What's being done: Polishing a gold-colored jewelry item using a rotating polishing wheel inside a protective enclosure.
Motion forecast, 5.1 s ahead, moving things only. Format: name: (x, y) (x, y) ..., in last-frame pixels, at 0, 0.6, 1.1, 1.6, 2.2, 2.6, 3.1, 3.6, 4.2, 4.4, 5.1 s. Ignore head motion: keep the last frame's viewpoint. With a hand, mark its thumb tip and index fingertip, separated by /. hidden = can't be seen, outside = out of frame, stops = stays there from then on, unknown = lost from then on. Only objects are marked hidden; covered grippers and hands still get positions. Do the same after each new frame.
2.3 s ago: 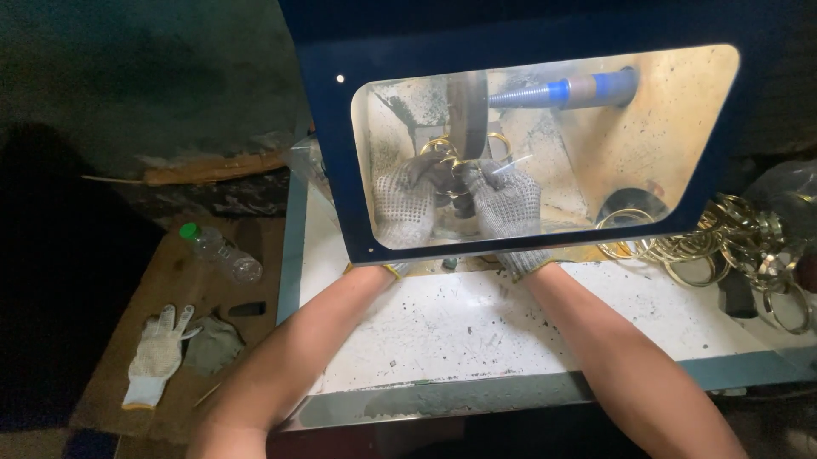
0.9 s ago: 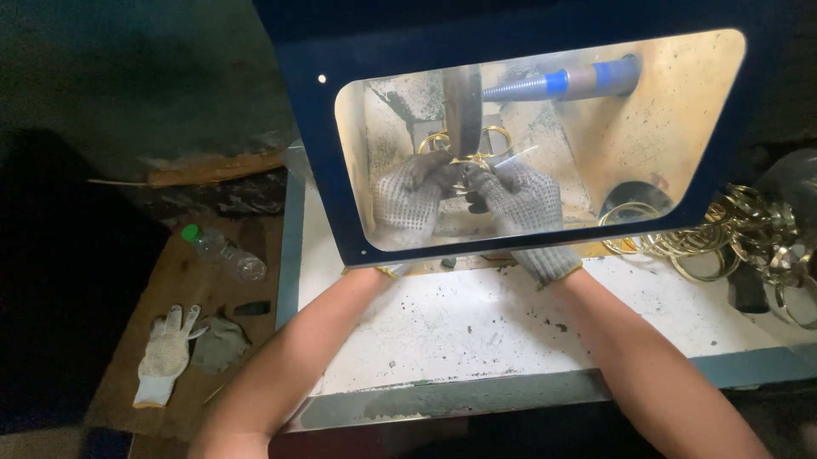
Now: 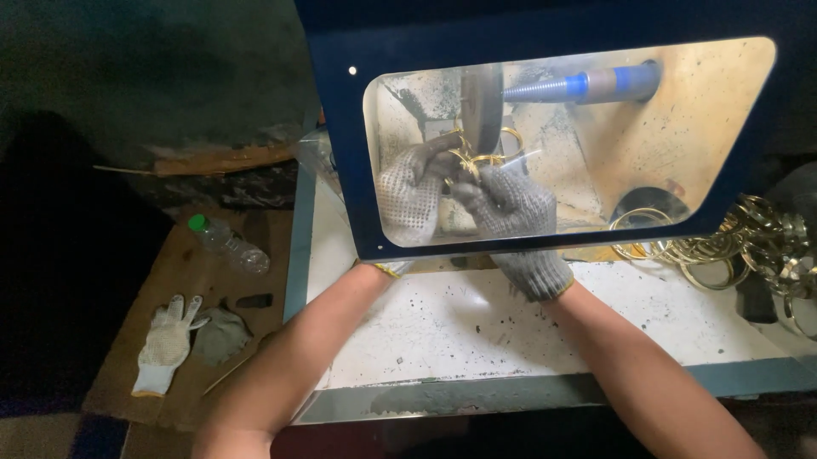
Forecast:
gold bangle: (467, 167) (474, 183) (476, 180) (479, 176) (478, 177) (476, 186) (475, 184) (473, 183) (473, 180) (477, 180) (469, 175)
left hand: (429, 171)/(439, 164) (469, 184)/(464, 180) (463, 165)/(461, 181) (464, 172)/(461, 184) (463, 180)/(460, 189) (464, 182)/(462, 187) (465, 189)/(462, 190) (461, 195)/(458, 194) (457, 181)/(451, 181) (454, 177)/(453, 175) (452, 175)/(456, 179)
right hand: (454, 188)/(462, 183) (444, 191)/(453, 186) (442, 185)/(452, 182) (447, 183)/(460, 180) (444, 183)/(462, 177) (437, 197)/(458, 187) (440, 195)/(457, 198) (443, 204)/(463, 206) (451, 192)/(471, 198) (443, 193)/(468, 202) (427, 189)/(462, 170)

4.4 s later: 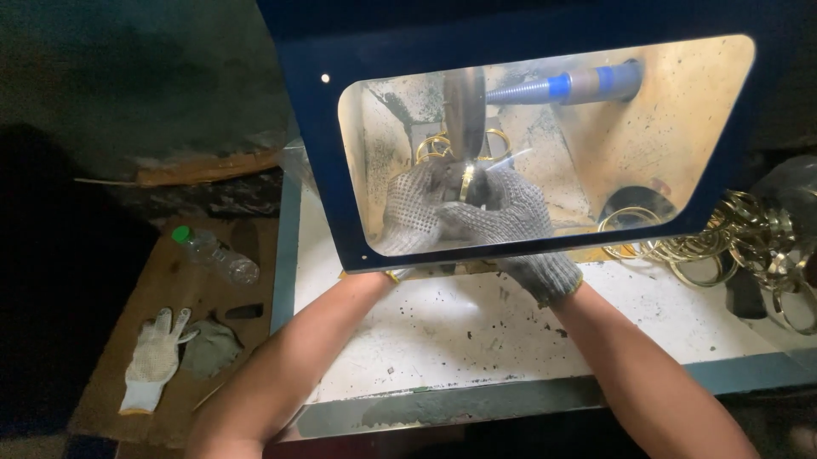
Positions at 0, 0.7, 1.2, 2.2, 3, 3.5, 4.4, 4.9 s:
gold bangle: (466, 182) (457, 177) (459, 175) (453, 185) (454, 181) (447, 177) (455, 182) (459, 181)
left hand: (443, 180)/(442, 178) (441, 178)/(445, 181) (427, 191)/(429, 185) (447, 178)/(425, 145) (470, 155)/(450, 150) (424, 172)/(438, 160) (439, 165)/(440, 156) (432, 160)/(434, 151)
right hand: (431, 197)/(457, 205) (416, 193)/(450, 173) (426, 195)/(450, 182) (445, 200)/(444, 194) (448, 159)/(448, 161) (463, 155)/(447, 160) (458, 172)/(440, 162) (463, 171)/(452, 176)

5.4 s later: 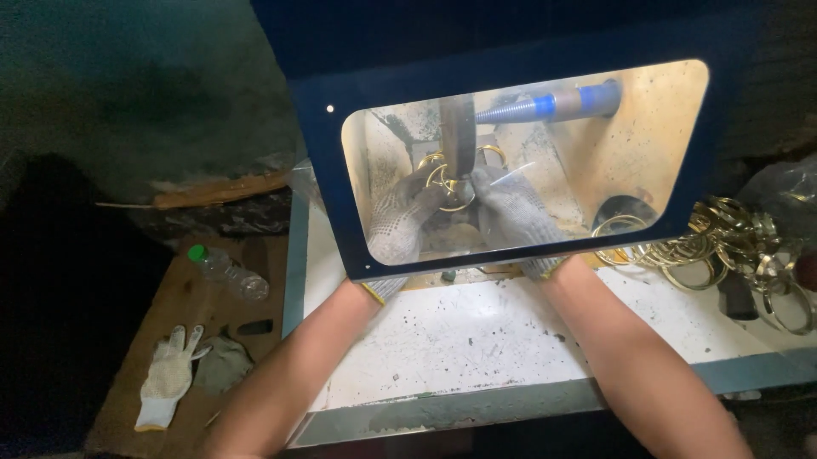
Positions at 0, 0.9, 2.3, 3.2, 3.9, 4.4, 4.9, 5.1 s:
gold bangle: (451, 187) (456, 183) (453, 189) (449, 201) (533, 265) hidden hidden hidden
left hand: (458, 174)/(441, 152) (463, 191)/(449, 167) (451, 175)/(439, 169) (450, 178)/(431, 168) (436, 200)/(439, 184) (456, 206)/(464, 199) (462, 207)/(447, 202) (450, 201)/(455, 184)
right hand: (437, 169)/(423, 181) (444, 201)/(448, 189) (454, 169)/(440, 178) (464, 182)/(453, 178) (555, 290)/(541, 269) (731, 222)/(715, 204) (478, 241)/(480, 219) (454, 203)/(457, 191)

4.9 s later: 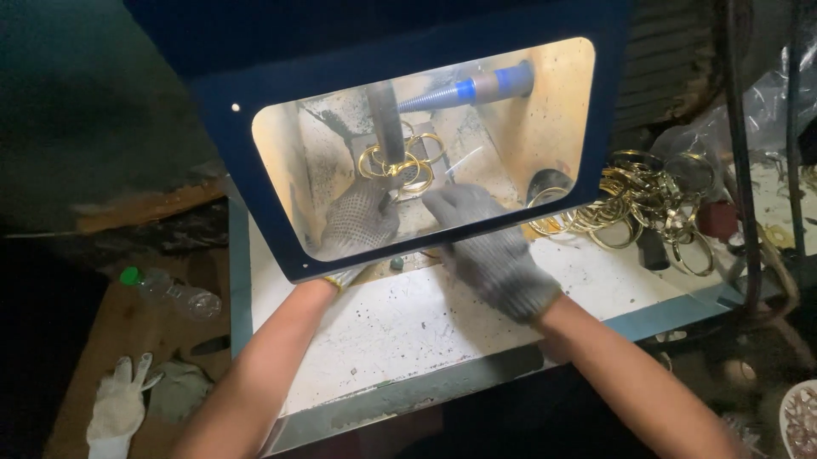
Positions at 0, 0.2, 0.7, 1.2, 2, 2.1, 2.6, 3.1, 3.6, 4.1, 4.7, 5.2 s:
gold bangle: (410, 182) (402, 188) (382, 195) (379, 191) (378, 190) (378, 190) (376, 189) (380, 187) (389, 192) (386, 196) (400, 187) (409, 182)
small green polishing compound block: (396, 264) (396, 264) (396, 264) (400, 267) hidden hidden hidden hidden (412, 269) stops
left hand: (404, 197)/(391, 193) (392, 192)/(396, 175) (373, 175)/(372, 169) (372, 166)/(368, 165) (365, 157)/(361, 153) (365, 157)/(360, 150) (365, 156)/(358, 153) (367, 161)/(367, 152) (378, 177)/(374, 168) (386, 171)/(382, 168) (395, 184)/(395, 171) (395, 191)/(390, 175)
right hand: (421, 227)/(421, 206) (397, 194)/(399, 181) (396, 216)/(399, 210) (386, 270)/(388, 254) (375, 161)/(409, 134) (376, 162)/(410, 132) (376, 162)/(411, 129) (396, 224)/(400, 202) (406, 211)/(419, 188) (361, 228)/(379, 195) (402, 198)/(402, 190) (415, 184)/(417, 180)

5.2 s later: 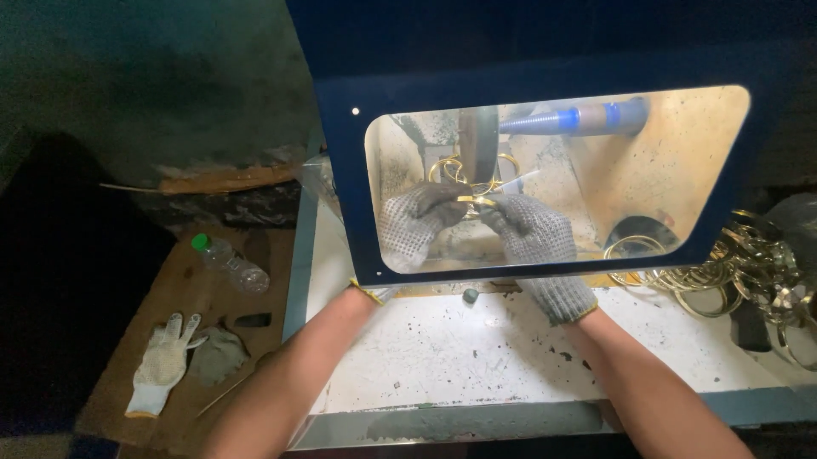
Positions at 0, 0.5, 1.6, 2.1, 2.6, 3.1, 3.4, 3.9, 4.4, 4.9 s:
gold bangle: (475, 200) (471, 198) (466, 196) (456, 194) (480, 207) (473, 200) (472, 198) (464, 196) (456, 192) (477, 203)
left hand: (457, 206)/(454, 189) (454, 194)/(464, 179) (428, 170)/(442, 175) (397, 203)/(424, 180) (467, 220)/(466, 186) (462, 191)/(467, 176) (462, 187)/(462, 174) (453, 176)/(459, 164) (454, 183)/(453, 157) (470, 210)/(469, 179)
right hand: (486, 206)/(487, 202) (488, 195)/(478, 197) (472, 191)/(473, 194) (472, 192)/(467, 204) (468, 260)/(487, 195) (480, 218)/(476, 206) (475, 205)/(476, 196) (480, 196)/(484, 193) (463, 200)/(465, 199) (480, 227)/(491, 194)

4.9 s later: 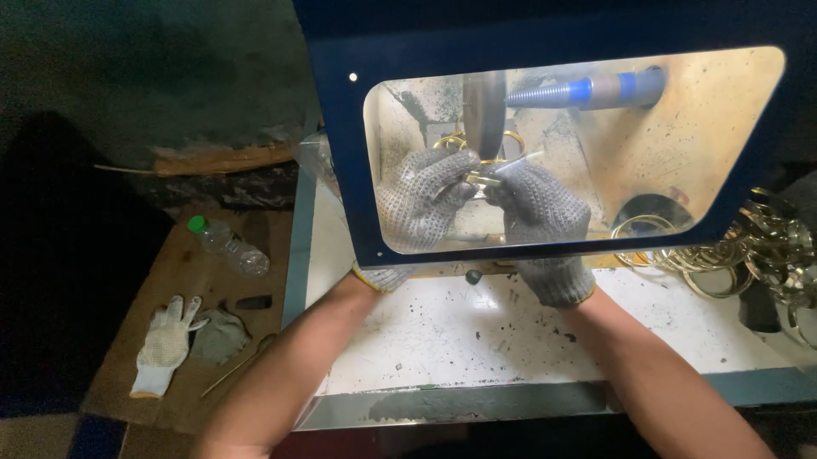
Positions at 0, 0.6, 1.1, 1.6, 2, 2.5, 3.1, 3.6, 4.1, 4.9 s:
gold bangle: (481, 180) (476, 178) (471, 179) (465, 176) (469, 176) (494, 183) (480, 178) (477, 178) (467, 175) (489, 179)
left hand: (473, 188)/(473, 156) (479, 166)/(476, 150) (444, 169)/(454, 163) (439, 166)/(452, 151) (441, 189)/(447, 158) (481, 183)/(474, 168) (467, 157)/(468, 152) (454, 175)/(463, 156) (440, 166)/(445, 156) (448, 177)/(450, 163)
right hand: (483, 205)/(496, 170) (473, 173)/(481, 175) (493, 172)/(482, 176) (473, 169)/(470, 177) (481, 173)/(475, 183) (511, 187)/(514, 175) (491, 189)/(486, 183) (488, 171)/(496, 170) (482, 173)/(492, 171) (494, 202)/(514, 171)

